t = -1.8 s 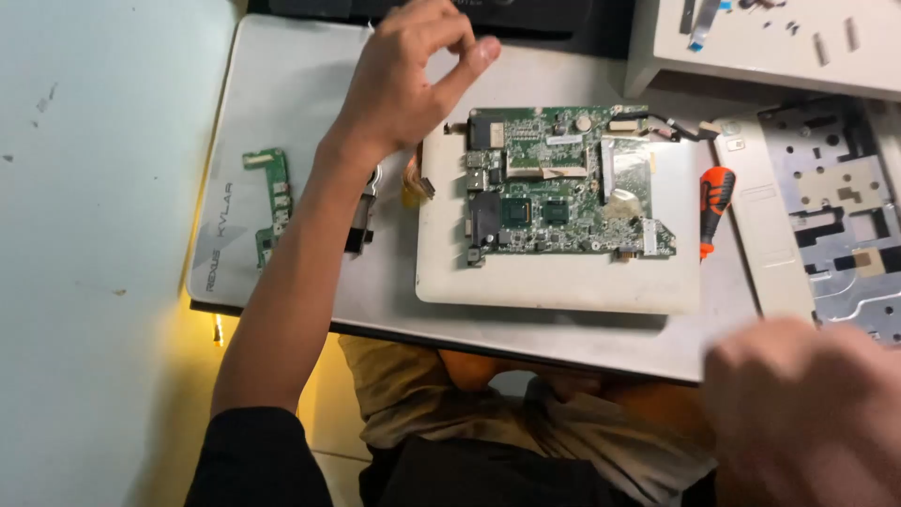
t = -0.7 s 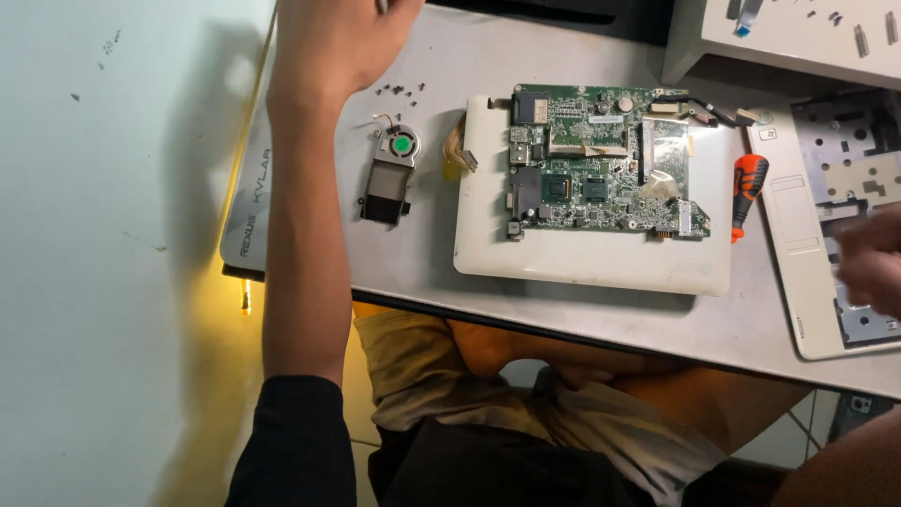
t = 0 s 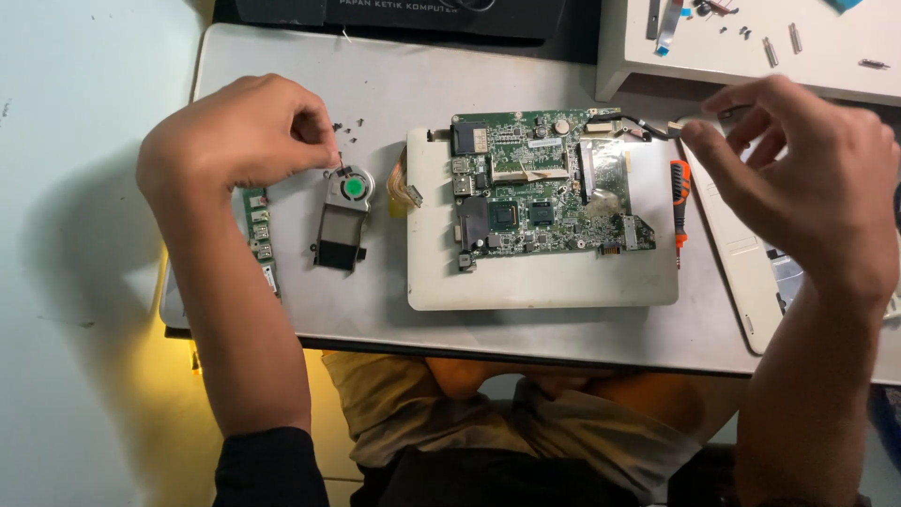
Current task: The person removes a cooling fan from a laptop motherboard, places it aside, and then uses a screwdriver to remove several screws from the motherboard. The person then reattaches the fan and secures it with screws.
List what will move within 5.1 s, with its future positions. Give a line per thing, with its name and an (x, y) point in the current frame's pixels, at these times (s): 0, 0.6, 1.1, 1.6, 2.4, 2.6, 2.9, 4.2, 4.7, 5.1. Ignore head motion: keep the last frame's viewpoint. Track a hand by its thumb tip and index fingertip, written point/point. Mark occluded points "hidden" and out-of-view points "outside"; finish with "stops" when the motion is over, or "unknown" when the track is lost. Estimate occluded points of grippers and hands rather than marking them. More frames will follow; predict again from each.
green laptop motherboard: (546, 186) (546, 186) (546, 186) (546, 186) (538, 183) (532, 182) (531, 184) (232, 270) (239, 275) (242, 276)
cooling fan with metal heatsink: (343, 217) (370, 230) (383, 229) (352, 214) (330, 207) stops
left hand: (328, 157)/(327, 174) (375, 178)/(365, 194) (384, 175)/(373, 185) (337, 152)/(317, 162) (326, 17)/(289, 49) (163, 17)/(189, 74) (281, 240)/(219, 220) (186, 340)/(118, 310) (201, 319)/(123, 315) (431, 331)/(391, 262)
right hand: (689, 126)/(712, 117) (708, 87)/(696, 100) (705, 93)/(692, 105) (622, 156)/(619, 144) (582, 273)/(549, 134) (580, 272)/(547, 139) (578, 263)/(543, 141) (312, 314)/(199, 245) (566, 266)/(568, 200) (602, 322)/(617, 232)

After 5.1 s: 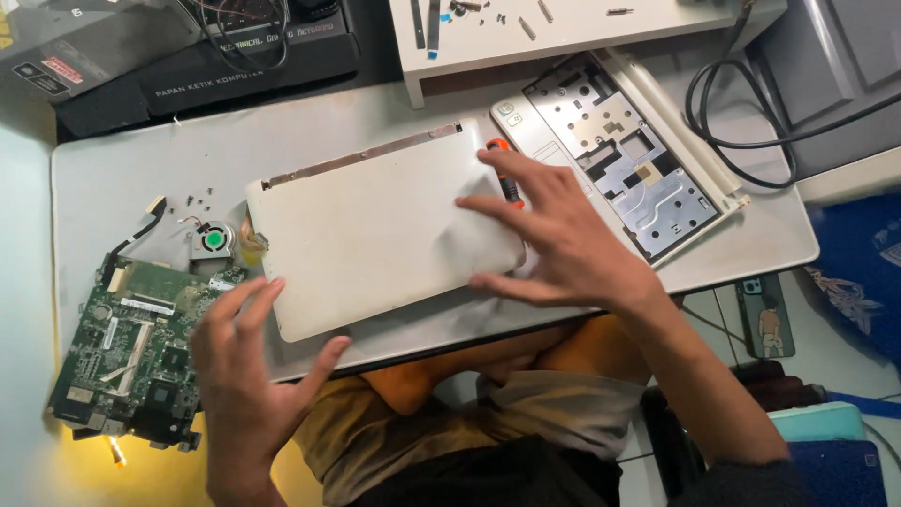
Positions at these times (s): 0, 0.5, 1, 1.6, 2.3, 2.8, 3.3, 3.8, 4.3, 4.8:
white Acer laptop: (386, 230) (378, 227) (377, 223) (362, 221) (373, 249) (370, 221) (378, 199) (392, 185) (396, 171) (396, 171)
orange and black screwdriver: (508, 180) (508, 180) (508, 180) (508, 180) (508, 180) (508, 180) (508, 180) (508, 180) (525, 179) (555, 148)
left hand: (333, 340)/(269, 287) (372, 319)/(262, 261) (368, 313)/(266, 274) (343, 315)/(212, 272) (413, 358)/(401, 326) (413, 353)/(406, 320) (440, 356)/(421, 260) (459, 320)/(443, 235) (462, 295)/(433, 228) (225, 338)/(176, 297)
right hand: (473, 283)/(458, 203) (434, 304)/(402, 227) (423, 305)/(398, 233) (431, 266)/(398, 220) (431, 299)/(404, 259) unknown

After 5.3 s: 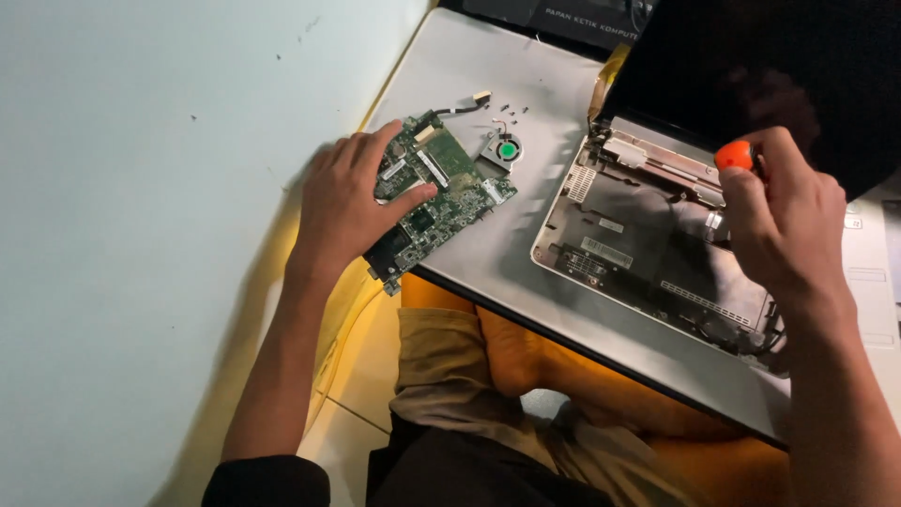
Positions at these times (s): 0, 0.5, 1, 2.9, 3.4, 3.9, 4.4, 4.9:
green laptop motherboard: (420, 197) (407, 192) (350, 181) outside outside outside (749, 256) (713, 247)
white Acer laptop: (683, 190) (683, 190) (683, 190) hidden hidden (698, 250) (670, 248) (676, 253)
orange and black screwdriver: (738, 166) (729, 188) (542, 164) outside outside outside (896, 304) (859, 288)
left hand: (432, 194)/(394, 128) (416, 195)/(383, 105) (340, 200)/(263, 164) unknown
right hand: (735, 176)/(733, 173) (704, 194)/(721, 200) (535, 185)/(508, 146) outside outside outside (814, 297)/(870, 327) (774, 281)/(798, 304)

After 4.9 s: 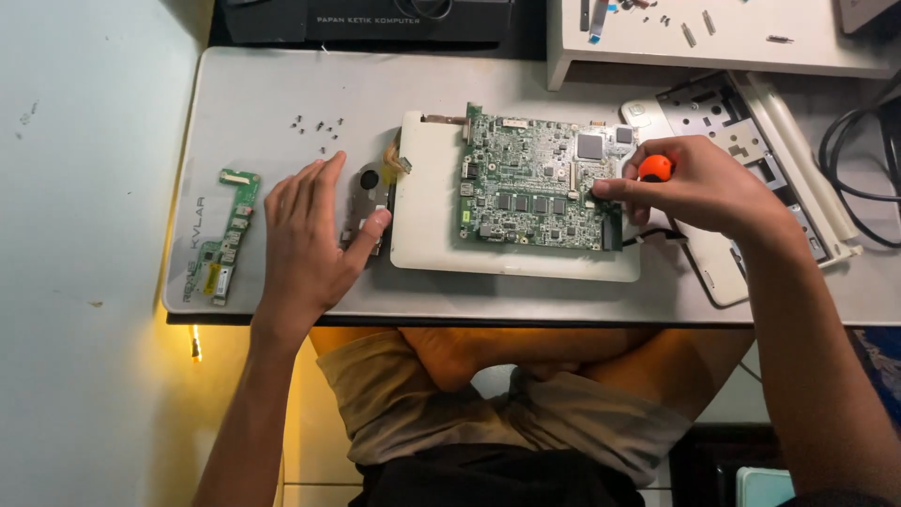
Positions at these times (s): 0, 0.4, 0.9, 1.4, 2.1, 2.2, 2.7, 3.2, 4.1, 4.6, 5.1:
green laptop motherboard: (542, 183) (531, 177) (600, 115) (524, 191) (517, 169) (517, 170) (504, 146) stops
cooling fan with metal heatsink: (367, 206) (357, 192) (351, 186) (353, 128) (512, 95) (506, 108) (521, 143) (513, 201) (533, 201) (526, 205) (526, 200)
orange and black screwdriver: (653, 173) (632, 176) (733, 146) (633, 223) (626, 174) (633, 162) (589, 127) (564, 169) (583, 161) stops
left hand: (380, 215)/(348, 159) (374, 209)/(360, 133) (353, 178)/(343, 145) (340, 116)/(319, 77) (499, 70)/(501, 51) (493, 73)/(498, 56) (501, 96)/(511, 85) (478, 160)/(477, 150) (476, 175)/(471, 164) (475, 163)/(471, 164) (466, 166)/(469, 164)
right hand: (599, 192)/(627, 203) (572, 203)/(625, 198) (653, 145)/(712, 110) (603, 211)/(606, 195) (612, 172)/(579, 159) (609, 156)/(578, 147) (528, 168)/(527, 109) (528, 220)/(521, 169) (552, 218)/(544, 167) stops

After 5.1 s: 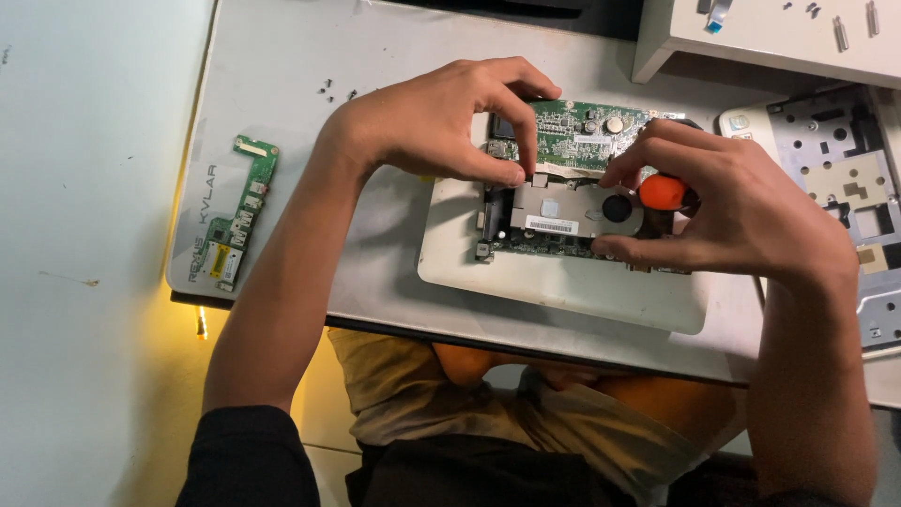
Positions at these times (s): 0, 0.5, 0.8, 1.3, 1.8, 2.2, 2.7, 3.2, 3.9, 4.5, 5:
cooling fan with metal heatsink: (576, 207) (612, 131) (623, 119) (590, 156) (568, 214) stops
orange and black screwdriver: (663, 194) (715, 152) (726, 169) (709, 177) (663, 203) (658, 205) (651, 204) (656, 201) (660, 200) (730, 146) (689, 180)
left hand: (520, 179)/(524, 176) (578, 151)/(550, 131) (585, 114)/(595, 101) (525, 125)/(568, 136) (508, 194)/(545, 119) (506, 200)/(548, 128) (503, 202)/(548, 129) (516, 224)/(561, 132) (519, 222)/(563, 132) (569, 213)/(587, 122) (570, 209)/(592, 125)
right hand: (604, 256)/(613, 190) (608, 171)/(664, 115) (626, 152)/(688, 124) (609, 215)/(621, 142) (605, 261)/(594, 197) (603, 263)/(589, 200) (598, 262)/(584, 197) (600, 253)/(587, 195) (601, 248)/(592, 197) (663, 137)/(658, 122) (630, 209)/(626, 181)

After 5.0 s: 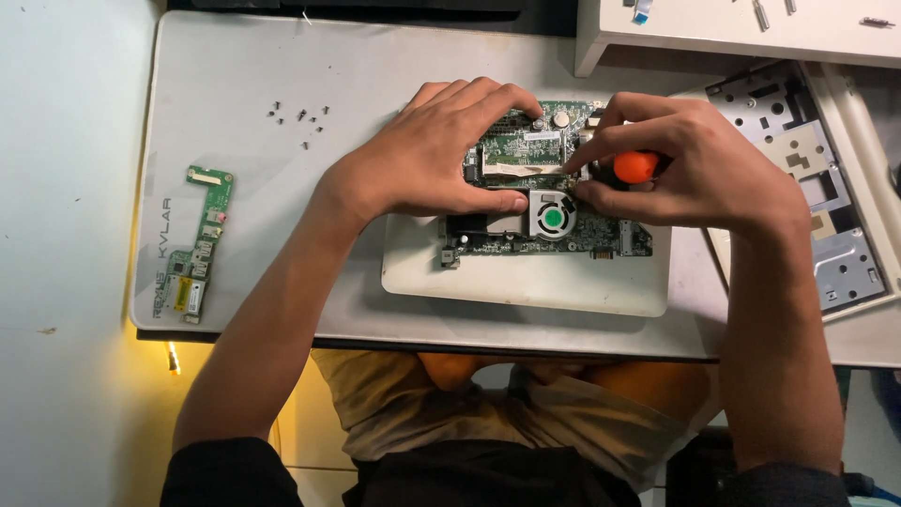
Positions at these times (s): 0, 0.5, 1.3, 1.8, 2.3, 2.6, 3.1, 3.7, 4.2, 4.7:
orange and black screwdriver: (632, 168) (651, 150) (627, 171) (622, 171) (620, 168) (633, 161) (630, 176) (612, 191) (600, 192) (594, 191)
left hand: (524, 206)/(536, 123) (522, 205)/(537, 123) (537, 207)/(550, 152) stops
right hand: (580, 201)/(575, 174) (591, 177)/(598, 164) (572, 192)/(575, 184) (572, 192)/(576, 187) (582, 186)/(579, 176) (585, 186)/(582, 175) (581, 189)/(585, 179) (578, 198)/(584, 173) (579, 193)/(594, 182) (610, 187)/(608, 186)

